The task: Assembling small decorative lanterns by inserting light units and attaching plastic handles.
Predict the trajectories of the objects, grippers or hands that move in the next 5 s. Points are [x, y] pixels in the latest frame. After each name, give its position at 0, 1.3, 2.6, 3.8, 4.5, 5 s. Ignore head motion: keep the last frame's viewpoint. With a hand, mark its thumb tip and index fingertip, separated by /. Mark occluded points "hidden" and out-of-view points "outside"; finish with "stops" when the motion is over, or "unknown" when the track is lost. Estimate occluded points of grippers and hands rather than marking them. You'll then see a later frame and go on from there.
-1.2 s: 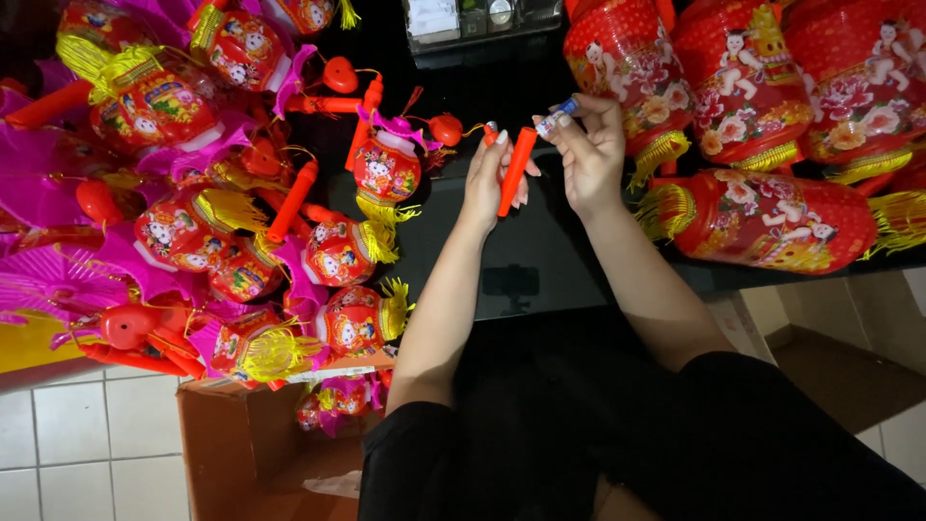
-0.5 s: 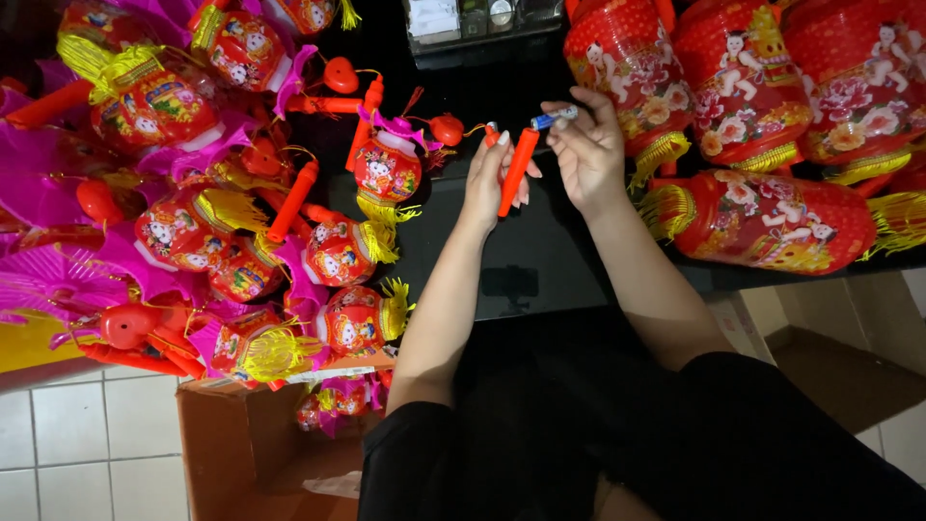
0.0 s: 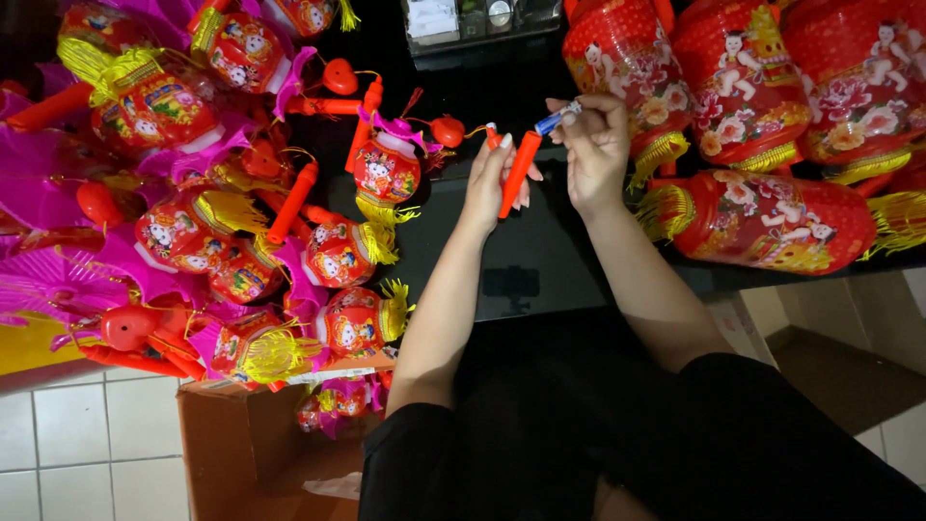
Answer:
red plastic handle tube: [518, 174] [485, 159] [516, 159] [513, 145] [509, 157] [516, 154]
red handle cap on string: [493, 139] [447, 140] [487, 141] [466, 135] [472, 126] [484, 122]
left hand: [507, 139]/[513, 156] [458, 135]/[475, 142] [506, 137]/[509, 151] [481, 131]/[485, 128] [483, 130]/[485, 125] [495, 130]/[497, 120]
right hand: [565, 118]/[578, 106] [496, 170]/[490, 139] [568, 115]/[571, 107] [514, 149]/[518, 133] [502, 162]/[502, 145] [510, 160]/[510, 145]

